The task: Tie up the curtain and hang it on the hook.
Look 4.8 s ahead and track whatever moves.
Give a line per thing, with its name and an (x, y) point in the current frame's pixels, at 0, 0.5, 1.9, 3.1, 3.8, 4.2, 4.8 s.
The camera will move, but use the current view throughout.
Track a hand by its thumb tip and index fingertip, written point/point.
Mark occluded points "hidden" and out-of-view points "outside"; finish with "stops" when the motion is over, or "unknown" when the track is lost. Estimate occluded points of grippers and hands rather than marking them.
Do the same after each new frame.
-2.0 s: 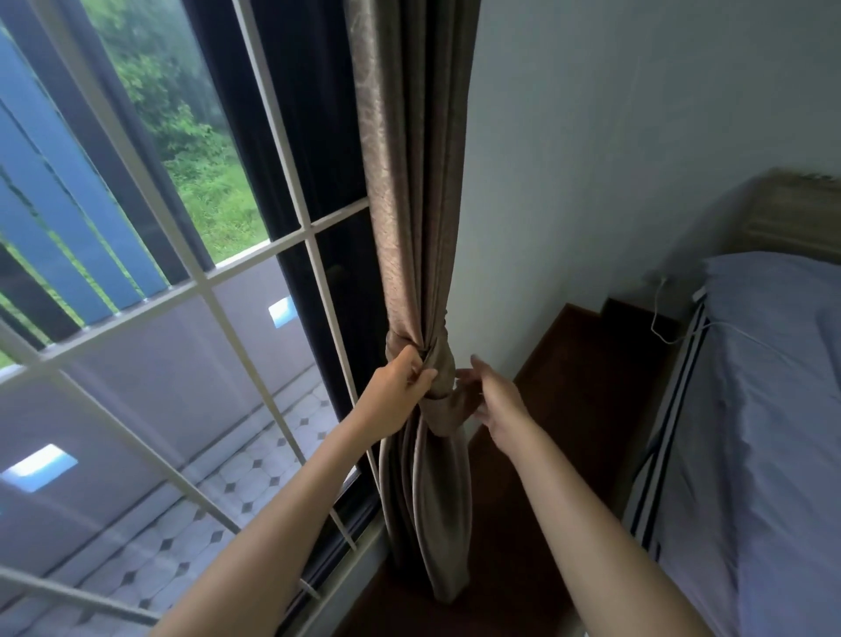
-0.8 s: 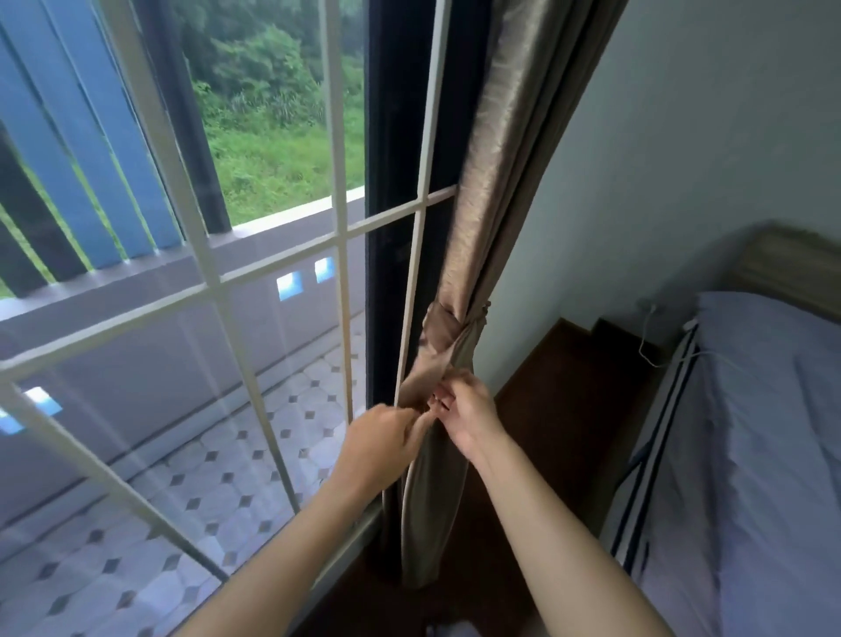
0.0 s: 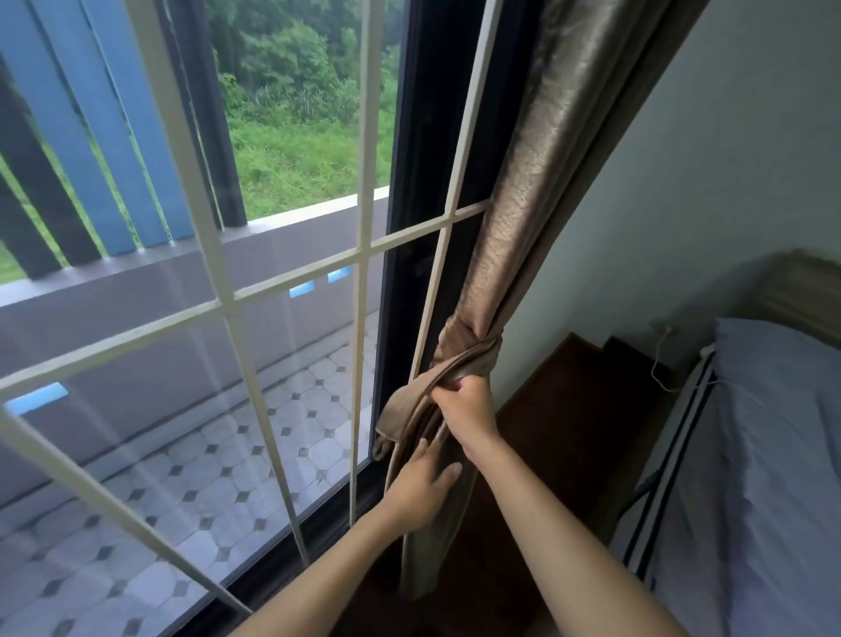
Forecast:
brown satin curtain: (510, 250) (521, 250) (644, 228) (599, 233) (557, 220) (567, 220) (555, 225)
brown fabric tieback: (453, 364) (461, 362) (543, 333) (540, 316) (534, 335) (535, 339) (535, 348)
left hand: (459, 462)/(440, 430) (411, 371)/(412, 374) (536, 321)/(506, 302) (514, 349)/(510, 319) (529, 333)/(520, 335) (536, 314)/(535, 312) (529, 345)/(524, 333)
right hand: (428, 386)/(426, 392) (422, 384)/(422, 408) (562, 342)/(566, 321) (544, 345)/(528, 333) (549, 339)/(544, 343) (546, 347)/(543, 348) (527, 364)/(517, 368)

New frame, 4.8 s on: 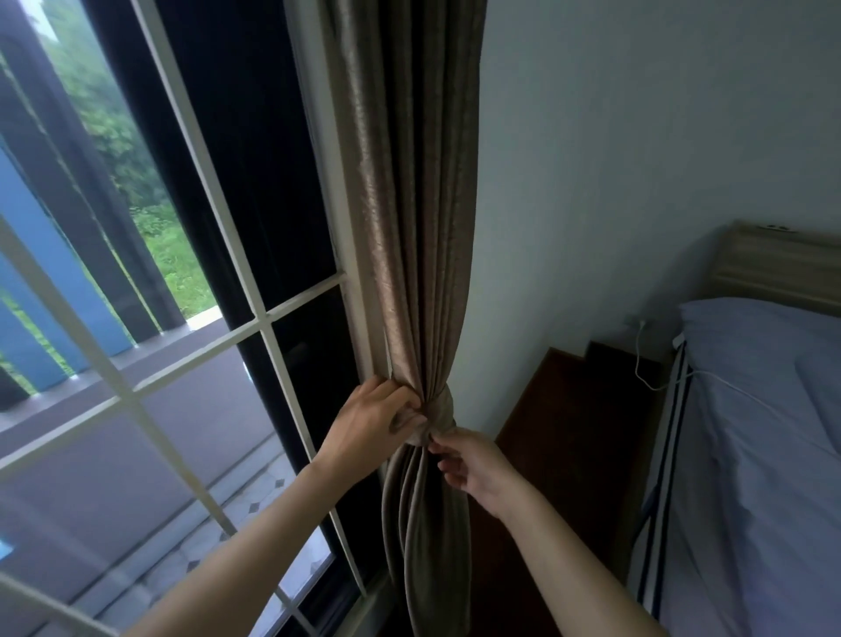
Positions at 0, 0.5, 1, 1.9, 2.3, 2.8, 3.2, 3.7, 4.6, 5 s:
brown satin curtain: (423, 282) (423, 290) (418, 288) (430, 300) (426, 306) (435, 309) (432, 320) (433, 311) (424, 257) (424, 257)
left hand: (420, 419)/(413, 406) (421, 405)/(414, 406) (415, 407)/(411, 410) (423, 405)/(418, 419) (422, 457)/(410, 462) (439, 456)/(424, 470) (433, 453)/(420, 463) (420, 438)/(423, 440) (428, 316)/(422, 331) (411, 328)/(405, 340)
right hand: (432, 435)/(426, 441) (452, 402)/(451, 411) (452, 409)/(449, 416) (475, 397)/(468, 401) (458, 439)/(452, 440) (469, 439)/(465, 434) (451, 456)/(454, 459) (470, 448)/(464, 453) (462, 302)/(455, 300) (461, 310)/(455, 309)

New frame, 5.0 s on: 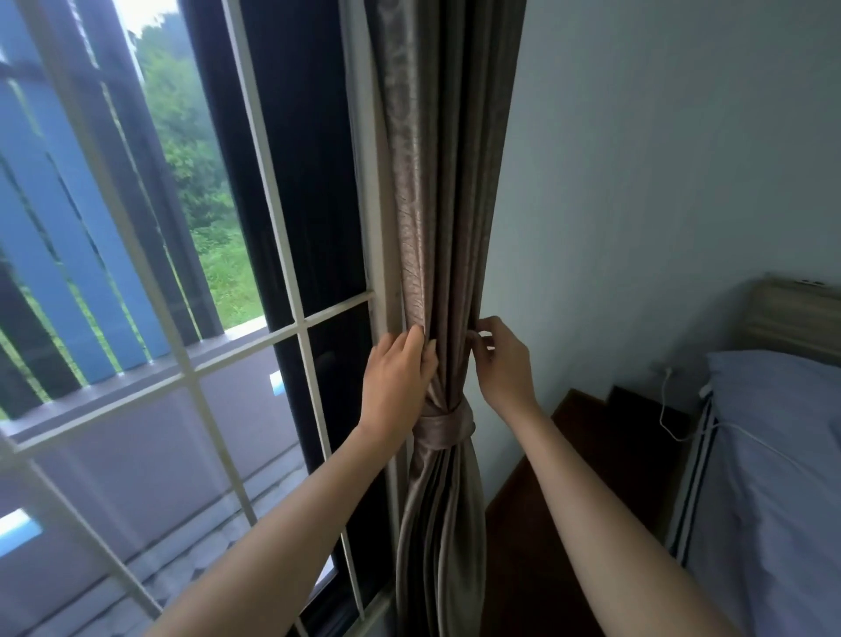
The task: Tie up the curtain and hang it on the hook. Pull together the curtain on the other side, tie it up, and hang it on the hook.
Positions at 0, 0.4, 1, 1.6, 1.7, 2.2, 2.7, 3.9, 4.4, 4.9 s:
left hand: (427, 344)/(421, 354) (421, 352)/(405, 352) outside unknown
right hand: (473, 332)/(469, 331) (486, 324)/(490, 309) outside unknown

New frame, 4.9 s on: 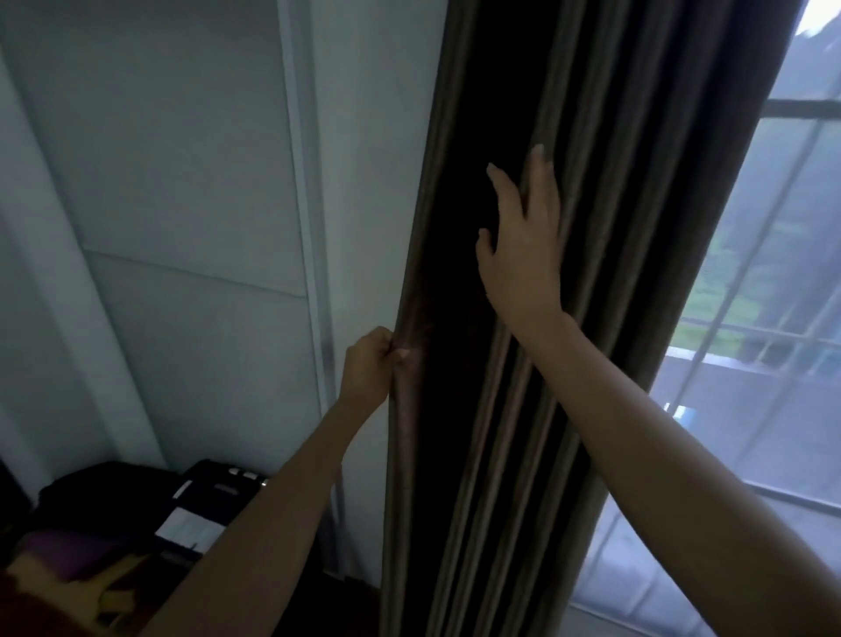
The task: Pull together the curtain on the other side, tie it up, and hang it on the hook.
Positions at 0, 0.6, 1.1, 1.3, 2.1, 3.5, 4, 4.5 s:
brown pleated curtain: (526, 315) (532, 344) (546, 340) (547, 339) (528, 357) (552, 350) (536, 346) (544, 340)
left hand: (402, 351)/(394, 356) (413, 369)/(410, 383) (426, 383)/(437, 381) (428, 383)/(440, 379) (414, 366)/(409, 383) (453, 390)/(454, 392) (435, 375)/(447, 367) (442, 375)/(451, 372)
right hand: (494, 227)/(501, 165) (471, 395)/(487, 336) (445, 460)/(449, 393) (437, 476)/(437, 400) (542, 288)/(585, 221) (448, 480)/(445, 413) (579, 280)/(591, 235) (513, 397)/(516, 338)

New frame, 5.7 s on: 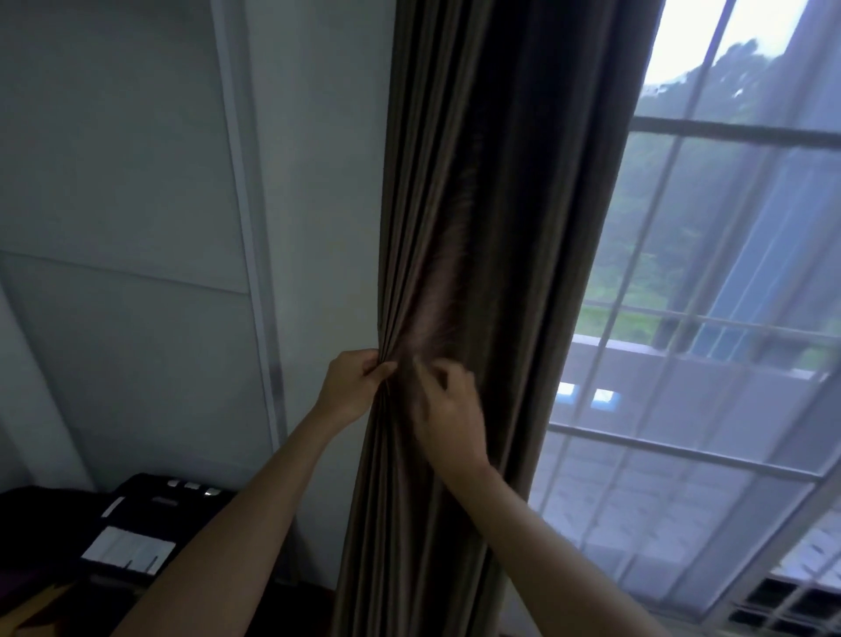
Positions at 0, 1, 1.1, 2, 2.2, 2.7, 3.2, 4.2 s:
brown pleated curtain: (480, 309) (484, 312) (482, 313) (479, 320) (482, 322) (470, 326) (468, 326) (451, 342)
left hand: (393, 361)/(386, 382) (404, 355)/(399, 372) (403, 354)/(399, 371) (390, 387)/(387, 396) (397, 392)/(394, 402) (394, 387)/(398, 383) (406, 390)/(407, 392) (415, 396)/(425, 395)
right hand: (423, 393)/(422, 352) (442, 403)/(445, 347) (428, 412)/(426, 358) (401, 437)/(405, 394) (402, 444)/(402, 401) (468, 350)/(472, 315) (542, 361)/(544, 317) (424, 457)/(427, 403)

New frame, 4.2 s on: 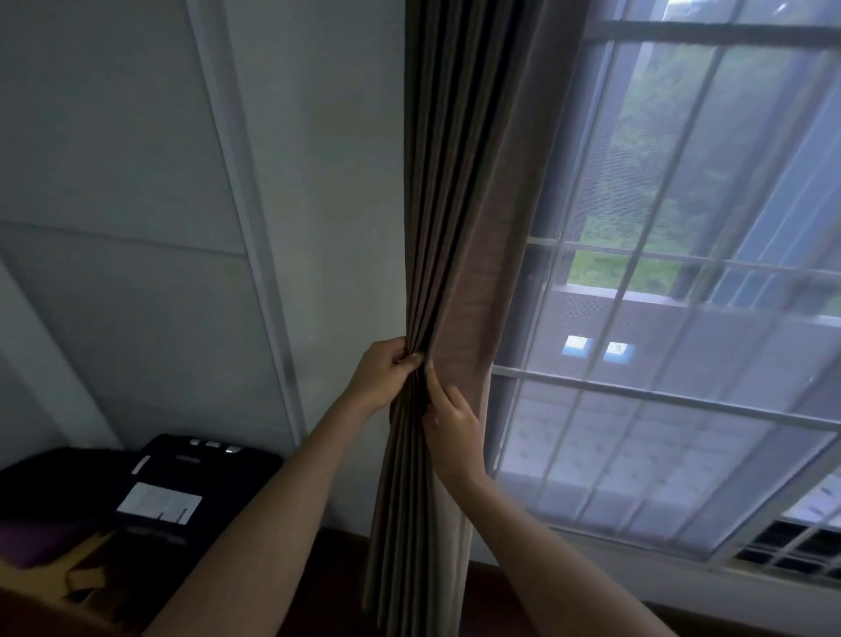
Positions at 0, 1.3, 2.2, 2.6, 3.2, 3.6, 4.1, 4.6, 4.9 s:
brown pleated curtain: (457, 296) (473, 309) (464, 304) (461, 301) (452, 310) (463, 310) (462, 301) stops
brown fabric tieback: hidden (437, 340) (437, 340) (437, 340) (437, 340) (437, 340) (435, 346) (456, 337) (462, 373)
left hand: (421, 353)/(431, 352) (467, 345)/(456, 358) (444, 381)/(436, 369) (456, 394)/(460, 373) (455, 394)/(445, 372) (399, 400)/(394, 385) (414, 397)/(407, 398) (424, 422)/(427, 418) (456, 427)/(451, 414)
right hand: (432, 413)/(433, 360) (457, 426)/(459, 412) (473, 379)/(490, 336) (451, 376)/(471, 320) (454, 374)/(459, 328) (466, 381)/(476, 331) (457, 372)/(475, 329) (453, 371)/(474, 329) (452, 379)/(476, 330)

